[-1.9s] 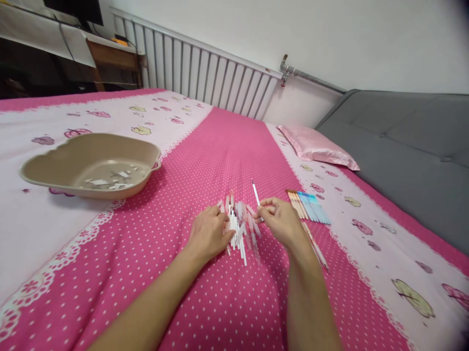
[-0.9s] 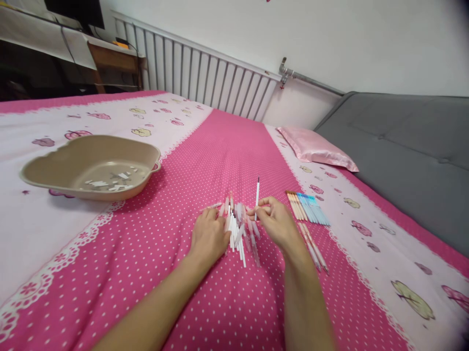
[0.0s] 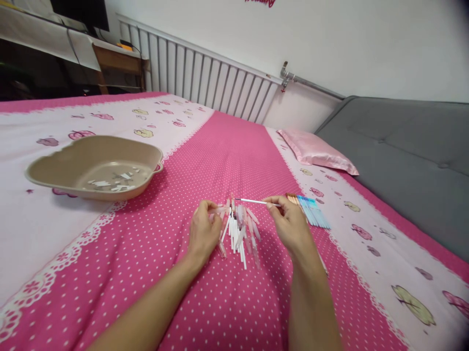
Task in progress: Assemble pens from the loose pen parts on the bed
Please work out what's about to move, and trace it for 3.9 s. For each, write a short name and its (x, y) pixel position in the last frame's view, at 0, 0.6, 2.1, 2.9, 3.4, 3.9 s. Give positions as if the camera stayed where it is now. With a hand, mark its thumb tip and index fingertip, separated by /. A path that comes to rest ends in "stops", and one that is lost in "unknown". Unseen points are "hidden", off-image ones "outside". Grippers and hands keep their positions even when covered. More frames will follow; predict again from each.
white pen refill: (255, 202) (250, 208) (243, 206) (206, 190) stops
translucent pink pen grip section: (218, 210) (221, 209) (229, 214) (209, 205) stops
left hand: (214, 216)/(217, 210) (214, 215)/(215, 209) (227, 219)/(229, 212) (213, 209)/(215, 206) stops
right hand: (270, 204)/(263, 203) (265, 208)/(258, 210) (254, 206)/(246, 190) (250, 208)/(244, 195) (249, 218)/(239, 215) (245, 220)/(231, 211)

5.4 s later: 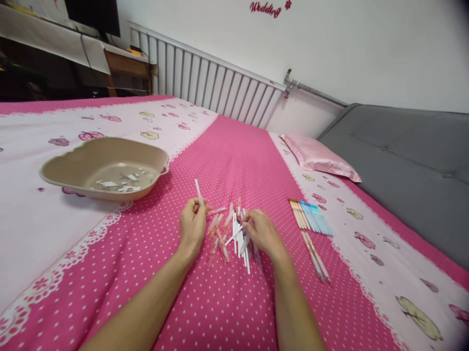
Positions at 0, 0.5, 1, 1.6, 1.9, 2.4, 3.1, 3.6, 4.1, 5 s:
white pen refill: (198, 188) (199, 189) (200, 190) (204, 191) (208, 191) (230, 199) (242, 209) (241, 212) (241, 213) hidden
translucent pink pen grip section: (201, 202) (202, 202) (203, 202) (206, 203) (209, 204) (221, 211) (229, 217) (230, 220) (230, 221) (236, 220)
pink patterned pen barrel: (239, 206) (239, 206) (239, 206) (240, 204) (243, 198) (256, 192) (268, 198) (262, 199) (259, 200) (258, 198)
white pen refill: (234, 235) (242, 229) (233, 231) hidden hidden hidden hidden hidden hidden hidden
left hand: (207, 205)/(207, 203) (207, 206)/(208, 204) (208, 206)/(209, 204) (210, 208)/(212, 205) (213, 209)/(215, 207) (222, 216)/(226, 214) (226, 222)/(233, 214) (229, 224)/(236, 215) (230, 224)/(237, 215) (239, 224)/(243, 219)
right hand: (247, 223)/(243, 224) (256, 226)/(249, 224) (247, 221)/(236, 218) (237, 216)/(235, 209) (248, 209)/(246, 201) (269, 194)/(268, 193) (275, 194)/(274, 184) (263, 196)/(264, 184) (259, 198)/(261, 185) (247, 203)/(250, 194)

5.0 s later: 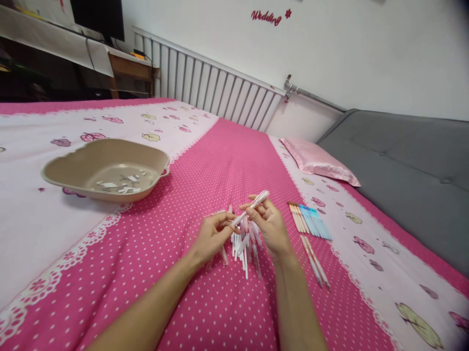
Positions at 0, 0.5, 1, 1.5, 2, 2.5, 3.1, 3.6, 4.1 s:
translucent pink pen grip section: (236, 222) (241, 228) (241, 229) (240, 227) (242, 227) stops
left hand: (238, 227)/(243, 222) (244, 234)/(251, 235) (246, 232)/(253, 232) (244, 228)/(253, 231) (246, 231)/(249, 235) (246, 231)/(254, 235) (245, 232)/(252, 240) (248, 235)/(250, 241) (249, 238)/(245, 242)
right hand: (247, 206)/(249, 197) (247, 210)/(245, 199) (247, 210)/(245, 199) (249, 209)/(245, 201) (246, 213)/(248, 204) (246, 214)/(246, 198) (247, 214)/(246, 196) (244, 215)/(243, 203) (240, 216)/(242, 206)

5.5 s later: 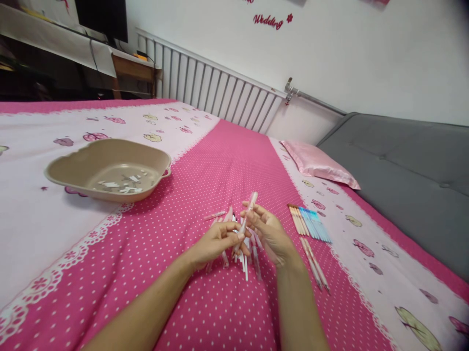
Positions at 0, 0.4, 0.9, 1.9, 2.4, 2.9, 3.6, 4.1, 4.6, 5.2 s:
left hand: (247, 235)/(249, 240) (247, 234)/(252, 238) (247, 237)/(246, 243) (247, 237)/(245, 242) (247, 235)/(250, 236) (246, 237)/(244, 241) (245, 232)/(249, 236) (247, 232)/(245, 234) (240, 221)/(249, 231) (242, 224)/(247, 235)

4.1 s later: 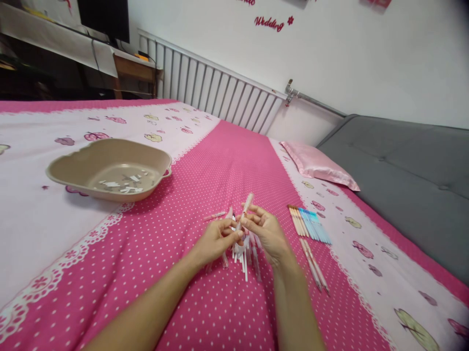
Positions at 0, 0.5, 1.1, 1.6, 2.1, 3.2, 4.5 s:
translucent pink pen grip section: (238, 228) (236, 234) (236, 232) (221, 216) (255, 227) (268, 269) (265, 269)
pink patterned pen barrel: (247, 204) (247, 204) (245, 202) (216, 189) (258, 201) (265, 241) (259, 244)
left hand: (248, 232)/(245, 235) (241, 222)/(250, 232) (243, 225)/(247, 236) (226, 209)/(222, 211) (204, 213)/(201, 206) (153, 298)/(148, 260) (153, 294)/(148, 258)
right hand: (241, 218)/(244, 206) (242, 217)/(242, 204) (241, 217)/(241, 204) (220, 231)/(227, 219) (255, 236)/(255, 230) (274, 288)/(267, 277) (274, 287)/(266, 278)

